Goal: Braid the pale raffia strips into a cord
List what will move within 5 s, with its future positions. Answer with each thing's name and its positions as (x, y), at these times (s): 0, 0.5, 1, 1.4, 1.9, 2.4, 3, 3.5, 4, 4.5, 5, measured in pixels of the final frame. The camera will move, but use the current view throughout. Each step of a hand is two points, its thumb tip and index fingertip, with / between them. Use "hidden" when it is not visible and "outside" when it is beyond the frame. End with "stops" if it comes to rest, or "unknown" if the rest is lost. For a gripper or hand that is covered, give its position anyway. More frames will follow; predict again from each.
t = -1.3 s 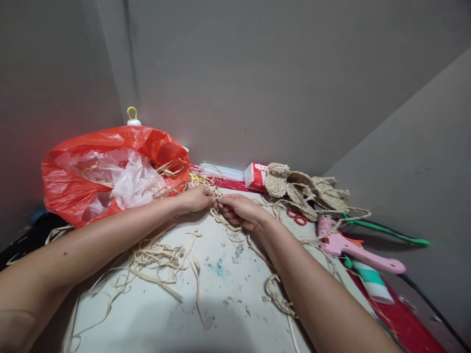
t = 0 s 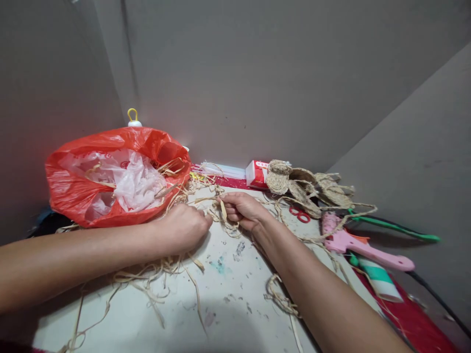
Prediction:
left hand: (200, 226)/(201, 228) (220, 198)/(219, 207) (215, 200)/(215, 208) (192, 190)/(195, 194) (218, 203)/(218, 209) (218, 201)/(216, 207) (221, 202)/(220, 206) (220, 198)/(211, 198) (223, 200)/(223, 203) (223, 202)/(221, 205) (223, 206)/(223, 210)
right hand: (217, 200)/(225, 202) (218, 202)/(224, 204) (215, 203)/(222, 207) (215, 203)/(221, 207) (216, 203)/(221, 208) (215, 203)/(218, 210) (228, 202)/(230, 209) (220, 210)/(220, 217) (198, 262)/(199, 268) (226, 196)/(224, 205) (220, 203)/(226, 209)

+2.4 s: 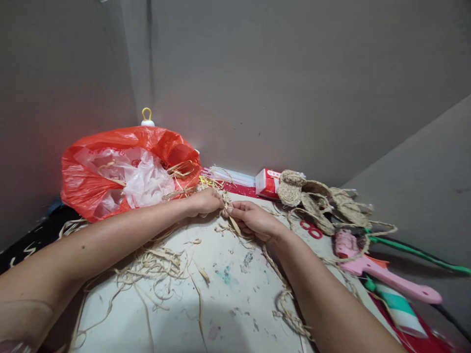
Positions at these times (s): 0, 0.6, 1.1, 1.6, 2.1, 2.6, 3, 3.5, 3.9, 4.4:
tangle of loose raffia strips: (156, 265) (156, 265) (156, 265) (156, 265) (156, 265) (156, 265) (156, 265) (156, 265) (156, 265) (156, 289)
single pale raffia strip: hidden hidden hidden hidden hidden hidden hidden hidden (182, 296) (187, 287)
left hand: (227, 207)/(224, 213) (230, 208)/(229, 212) (229, 204)/(220, 203) (232, 206)/(232, 209) (232, 209)/(230, 211) (232, 213)/(232, 217) (229, 209)/(229, 215) (190, 186)/(189, 190) (177, 165)/(178, 171) (185, 279)/(189, 284)
right hand: (224, 209)/(227, 216) (238, 209)/(239, 217) (229, 216)/(228, 224) (205, 269)/(205, 275) (235, 202)/(233, 212) (228, 209)/(235, 216) (230, 207)/(240, 212) (233, 205)/(245, 210) stops

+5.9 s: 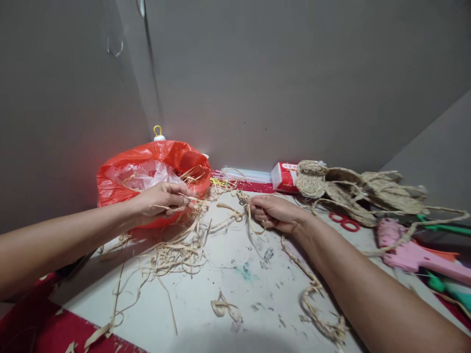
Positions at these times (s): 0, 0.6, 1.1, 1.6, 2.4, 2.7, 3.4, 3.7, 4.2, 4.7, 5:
braided pale raffia cord: (247, 201) (247, 202) (245, 202) (245, 201) (244, 200) (247, 202) (242, 204) (241, 204) (250, 211) (252, 214) (243, 205)
single pale raffia strip: (196, 201) (199, 194) (199, 202) (198, 193) (225, 193) (233, 203) (236, 206) (247, 214) (260, 213) (260, 213) (254, 211)
left hand: (191, 204)/(195, 199) (194, 197)/(191, 202) (189, 199)/(196, 198) (193, 194)/(198, 193) (238, 197)/(234, 197) (247, 194)/(250, 198) (240, 209)/(238, 208) (240, 209)/(238, 209) (252, 212)/(244, 206) (249, 212)/(243, 207) (234, 204)/(236, 208)
right hand: (244, 203)/(258, 207) (245, 202)/(258, 207) (243, 203)/(257, 207) (243, 203)/(257, 208) (244, 200)/(256, 207) (244, 202)/(255, 208) (239, 204)/(250, 211) (238, 208)/(245, 212) (239, 208)/(255, 210) stops

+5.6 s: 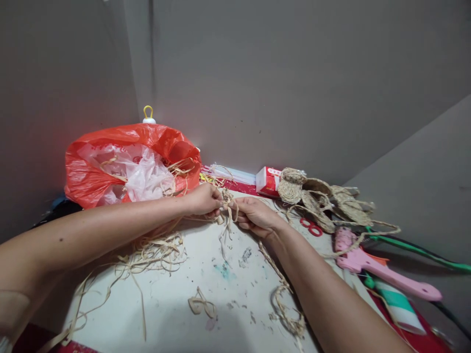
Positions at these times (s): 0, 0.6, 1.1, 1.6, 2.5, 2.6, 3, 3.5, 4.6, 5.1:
left hand: (224, 206)/(221, 215) (209, 205)/(210, 213) (175, 184)/(188, 176) (232, 201)/(233, 212) (225, 207)/(221, 212) (226, 207)/(222, 212) (227, 207)/(225, 212) (225, 206)/(221, 209) (231, 207)/(223, 207) (232, 202)/(230, 206)
right hand: (225, 207)/(237, 211) (227, 206)/(235, 210) (233, 202)/(245, 206) (230, 202)/(237, 209) (220, 210)/(231, 216) (221, 210)/(231, 216) (225, 209)/(231, 216) (224, 208)/(230, 216) (229, 214)/(225, 220) (250, 190)/(249, 202)

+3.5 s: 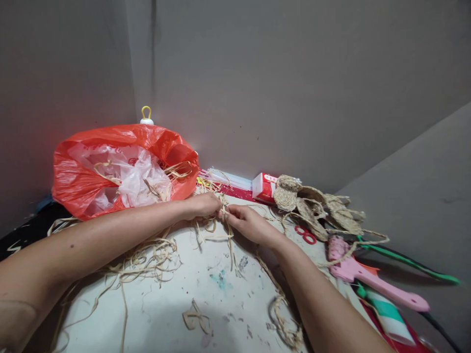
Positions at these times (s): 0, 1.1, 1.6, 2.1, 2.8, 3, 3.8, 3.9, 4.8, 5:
braided pale raffia cord: (223, 210) (224, 213) (229, 209) (227, 209) (225, 212) (226, 210) (230, 209) (231, 209) (239, 199) (238, 197)
left hand: (221, 212)/(218, 215) (229, 213)/(221, 213) (229, 208)/(227, 212) (231, 211)/(229, 218) (223, 216)/(226, 225) (226, 221)/(230, 227) (203, 205)/(195, 212) (193, 205)/(184, 210) (161, 212)/(154, 218) (155, 213)/(147, 219)
right hand: (221, 214)/(227, 223) (226, 221)/(222, 226) (248, 197)/(246, 209) (226, 208)/(231, 220) (222, 212)/(234, 220) (221, 209)/(236, 219) (230, 212)/(235, 216) (231, 211)/(235, 215) (239, 200)/(243, 204) (239, 200)/(243, 203)

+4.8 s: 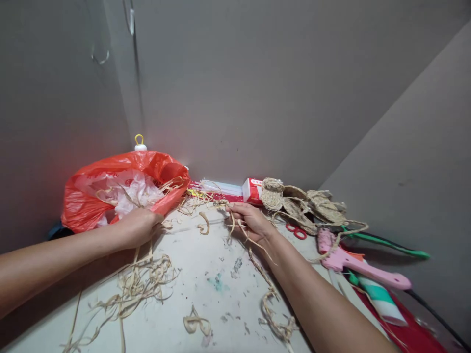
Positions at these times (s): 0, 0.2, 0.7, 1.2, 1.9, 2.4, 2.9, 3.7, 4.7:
braided pale raffia cord: (226, 206) (225, 205) (221, 212) (221, 216) (221, 218) (223, 220) (221, 218) (223, 218) (223, 215)
left hand: (160, 226)/(154, 232) (154, 228)/(147, 234) (203, 210)/(211, 208) (220, 219)/(220, 226) (218, 217)/(216, 223) (222, 220)/(219, 225) (222, 219)/(214, 218) (223, 221)/(222, 224) (212, 212)/(211, 219)
right hand: (226, 207)/(231, 210) (226, 207)/(231, 209) (224, 218)/(229, 220) (221, 220)/(223, 224) (218, 223)/(222, 228) (222, 225)/(226, 230) (224, 226)/(226, 236) (229, 204)/(238, 219) (221, 215)/(235, 221)

